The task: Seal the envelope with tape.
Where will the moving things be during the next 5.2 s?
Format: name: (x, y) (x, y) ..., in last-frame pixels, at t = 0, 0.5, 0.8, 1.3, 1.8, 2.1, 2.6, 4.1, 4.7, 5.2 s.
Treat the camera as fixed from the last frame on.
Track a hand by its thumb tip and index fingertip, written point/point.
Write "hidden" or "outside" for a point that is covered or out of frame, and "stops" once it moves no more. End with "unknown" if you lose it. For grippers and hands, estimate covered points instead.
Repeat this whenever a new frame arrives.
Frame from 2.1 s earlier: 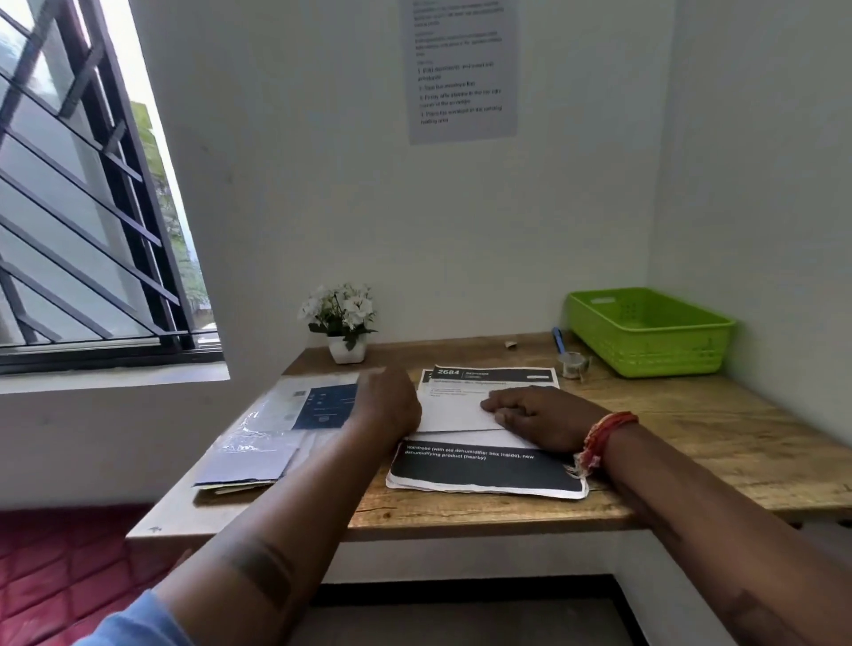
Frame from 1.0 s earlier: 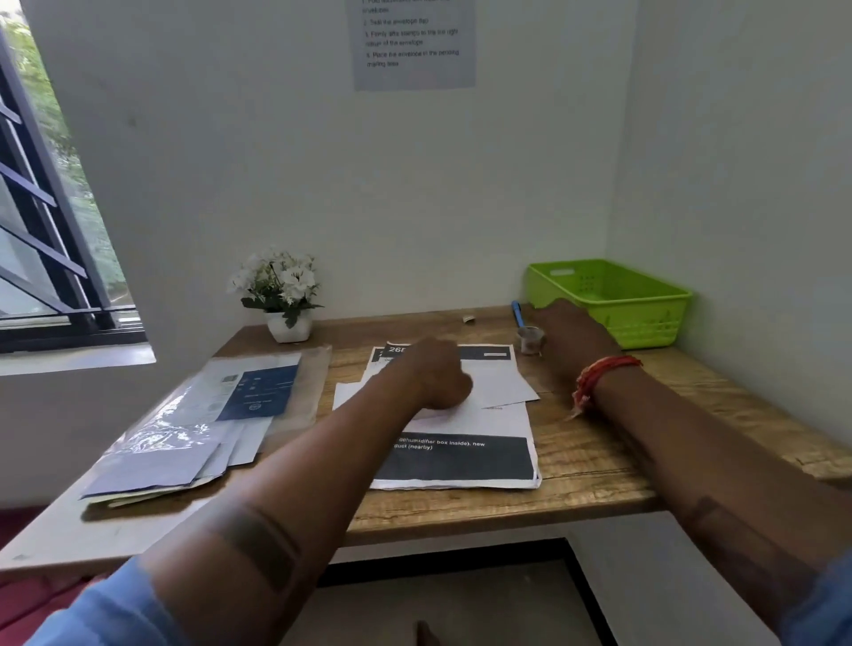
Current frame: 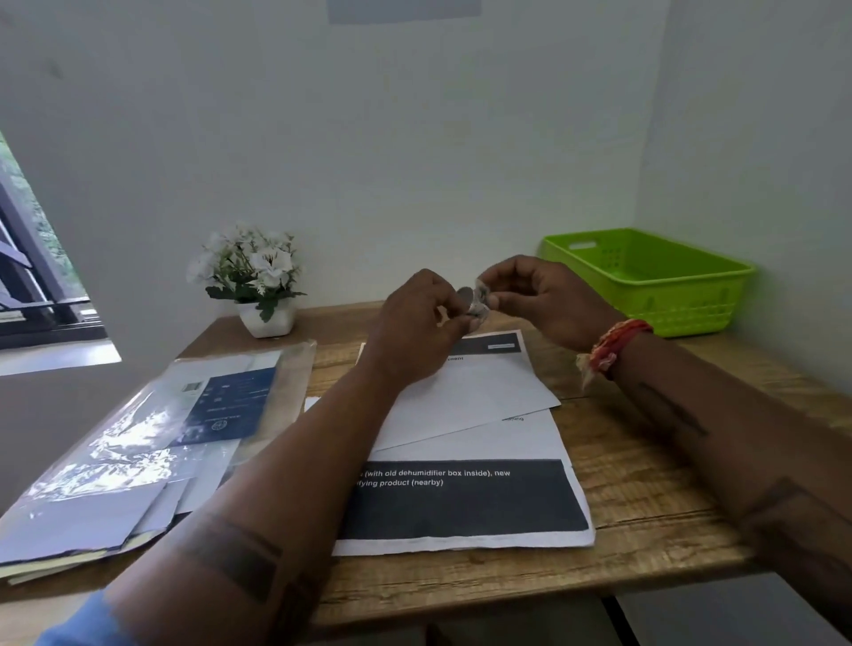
small postage stamp: (475, 300) (466, 299) (465, 301) (472, 303) (515, 305) (506, 311) (481, 335) (500, 364) stops
left hand: (473, 322)/(462, 318) (476, 313)/(462, 312) (460, 294)/(468, 310) (469, 311)/(475, 324) (468, 323)/(476, 316) (484, 359)/(486, 363) (465, 328)/(473, 351) (483, 364)/(481, 365) stops
right hand: (491, 303)/(485, 281) (472, 306)/(477, 293) (472, 302)/(480, 298) (480, 304)/(488, 300) (518, 298)/(526, 299) (505, 308)/(517, 308) (490, 338)/(492, 331) (504, 356)/(506, 356) (506, 360)/(506, 357) (502, 364)/(504, 364)

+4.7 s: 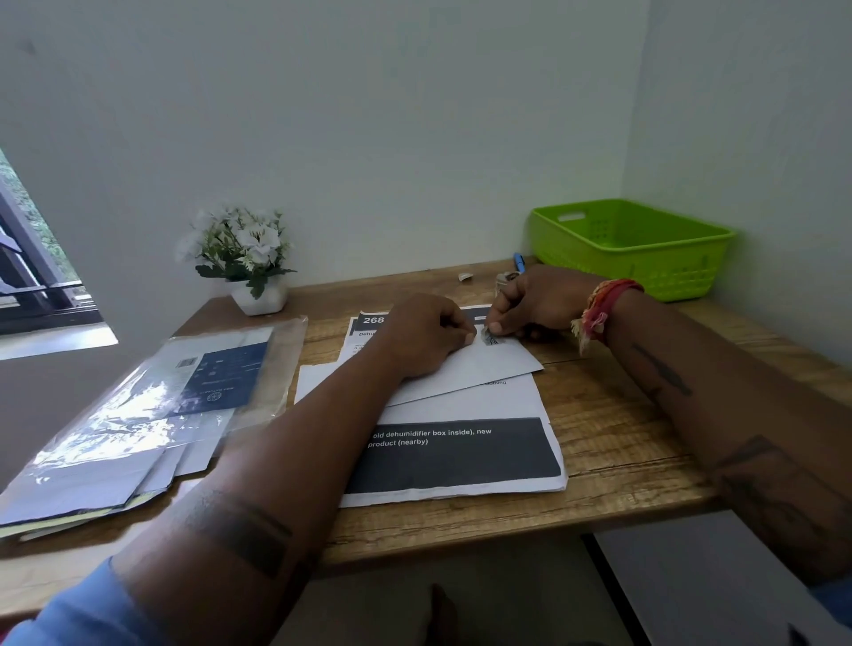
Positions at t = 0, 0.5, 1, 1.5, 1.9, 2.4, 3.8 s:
left hand: (468, 335)/(468, 333) (468, 335)/(470, 334) (465, 335)/(487, 336) stops
right hand: (491, 329)/(492, 326) (488, 332)/(489, 333) (486, 336)/(502, 333) (492, 341)/(503, 331) (484, 328)/(526, 328) (481, 343)/(509, 337) (486, 321)/(530, 331)

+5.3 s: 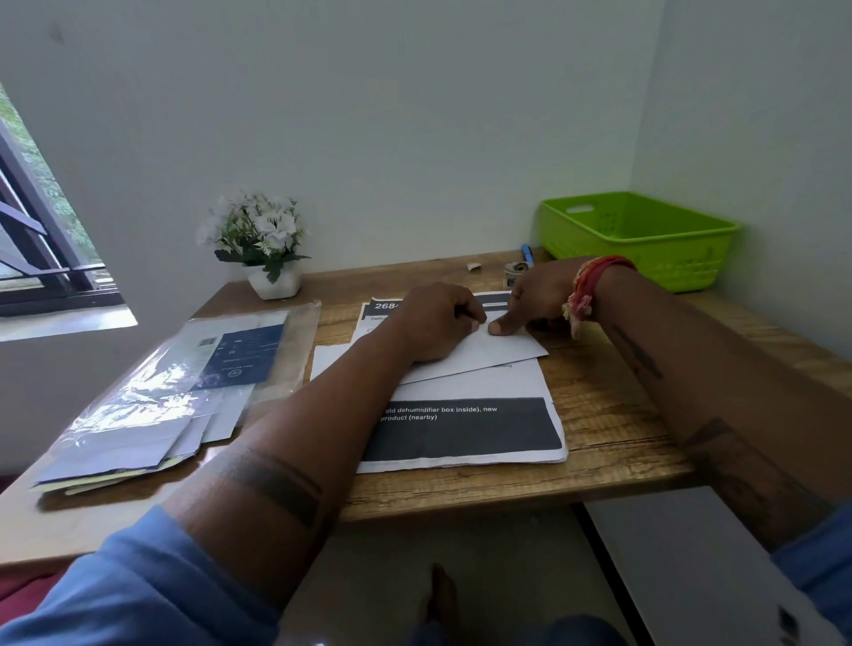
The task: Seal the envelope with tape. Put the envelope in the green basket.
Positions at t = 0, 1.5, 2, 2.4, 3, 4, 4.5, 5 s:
white envelope: (442, 364) (445, 359) (441, 360) (445, 339) (667, 184) (671, 232) stops
small postage stamp: (497, 329) (499, 325) (489, 320) (514, 288) hidden hidden hidden hidden
printed sheet with dark bands: (450, 388) (450, 388) (450, 388) (450, 388) (450, 388) (450, 388) (446, 366) (392, 298)
left hand: (473, 319)/(483, 318) (466, 301)/(467, 299) (466, 314)/(453, 316) (492, 281)/(486, 261) (660, 238)/(659, 204) (473, 290)/(472, 292) (472, 328)/(448, 305) (431, 266)/(404, 249)
right hand: (485, 326)/(528, 324) (515, 291)/(528, 321) (515, 289)/(519, 310) (513, 294)/(511, 302) (742, 190)/(737, 194) (495, 257)/(507, 285) (450, 307)/(451, 287) (501, 248)/(501, 251)

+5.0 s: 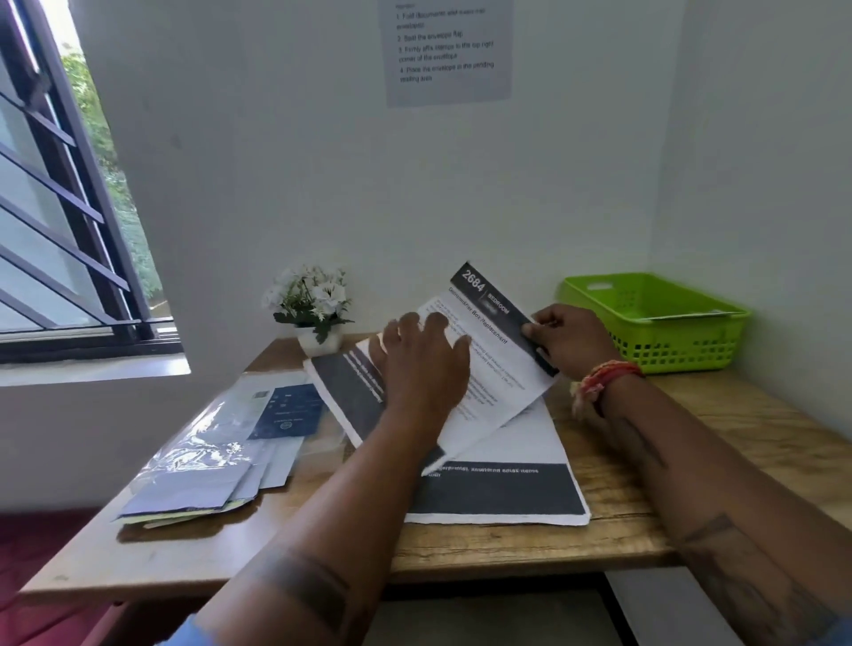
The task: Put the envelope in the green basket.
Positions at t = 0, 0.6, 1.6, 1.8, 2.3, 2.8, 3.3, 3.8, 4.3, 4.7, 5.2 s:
printed sheet with dark bands: (446, 373) (441, 411) (404, 409) (403, 411) (410, 414) (411, 411) (401, 409) (405, 406) (409, 402) (415, 402) (421, 401)
left hand: (466, 338)/(442, 321) (487, 397)/(483, 359) (475, 388)/(486, 382) (476, 388)/(485, 378) (475, 389)/(485, 374) (475, 391)/(473, 379) (473, 390)/(468, 383) (474, 390)/(472, 380) (474, 390)/(467, 385) (480, 390)/(477, 381) (479, 387)/(479, 377)
right hand: (528, 324)/(528, 326) (517, 346)/(513, 368) (484, 393)/(495, 388) (488, 401)/(499, 389) (507, 433)/(511, 407) (503, 396)/(489, 392) (491, 368)/(475, 367) (479, 358)/(481, 366) (473, 360)/(483, 367) (471, 363)/(484, 364) (468, 353)/(474, 333)

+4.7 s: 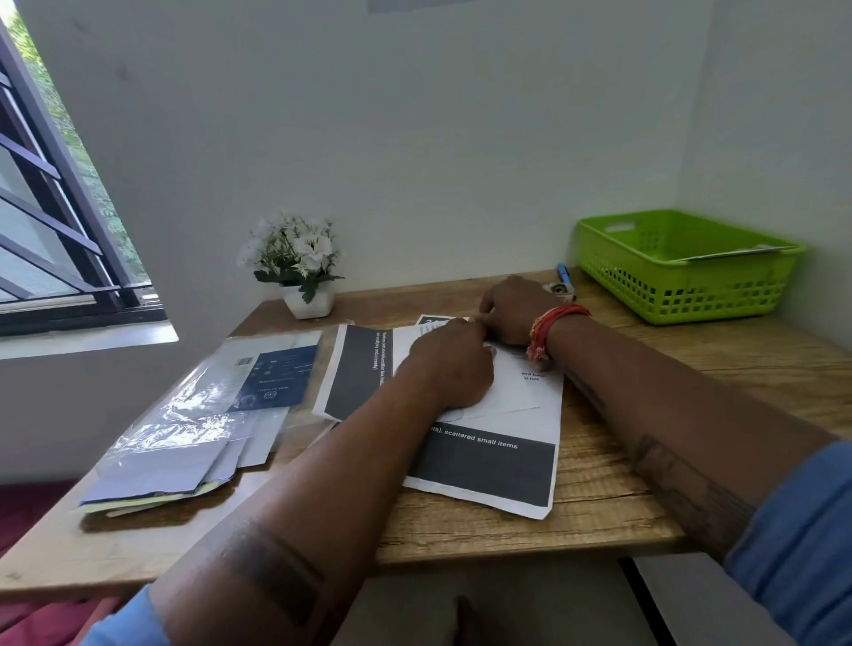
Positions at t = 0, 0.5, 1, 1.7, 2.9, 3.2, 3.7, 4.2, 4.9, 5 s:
printed sheet with dark bands: (406, 368) (414, 366) (467, 360) (456, 370) (459, 364) (464, 366) stops
left hand: (487, 348)/(482, 338) (485, 345)/(485, 334) (479, 347)/(485, 336) (450, 285)/(467, 322) (448, 348)/(472, 327) stops
right hand: (475, 318)/(491, 319) (472, 307)/(479, 285) (492, 296)/(503, 298) (463, 302)/(469, 312) (480, 361)/(512, 359) (491, 386)/(516, 371) (497, 357)/(498, 355) (515, 327)/(482, 328) (487, 312)/(474, 312) (481, 308)/(482, 316)

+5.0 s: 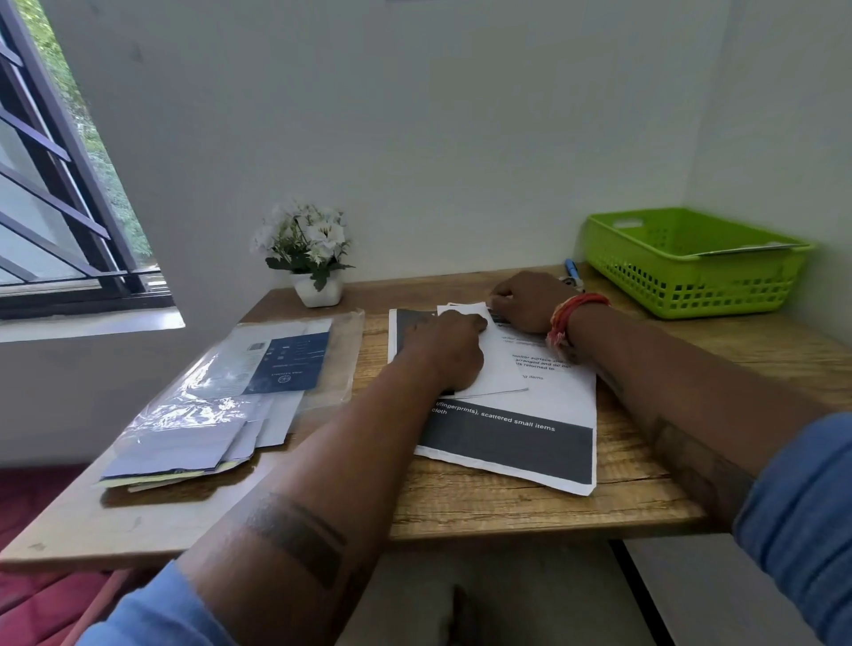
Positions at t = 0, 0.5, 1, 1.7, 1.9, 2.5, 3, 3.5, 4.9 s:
printed sheet with dark bands: (479, 354) (501, 349) (516, 337) (490, 339) (479, 343) (467, 343) (468, 343) stops
left hand: (463, 343)/(483, 318) (496, 337)/(486, 315) (507, 349)/(497, 326) (502, 368)/(500, 338) (502, 375)/(492, 354) (477, 387)/(475, 334) (473, 345)/(459, 331) (479, 363)/(475, 335) (473, 364)/(478, 335)
right hand: (493, 299)/(493, 308) (501, 267)/(502, 269) (517, 289)/(530, 276) (486, 314)/(470, 303) (490, 320)/(465, 313) (473, 341)/(468, 316) (474, 361)/(465, 320) (472, 350)/(466, 326) (498, 332)/(479, 320)

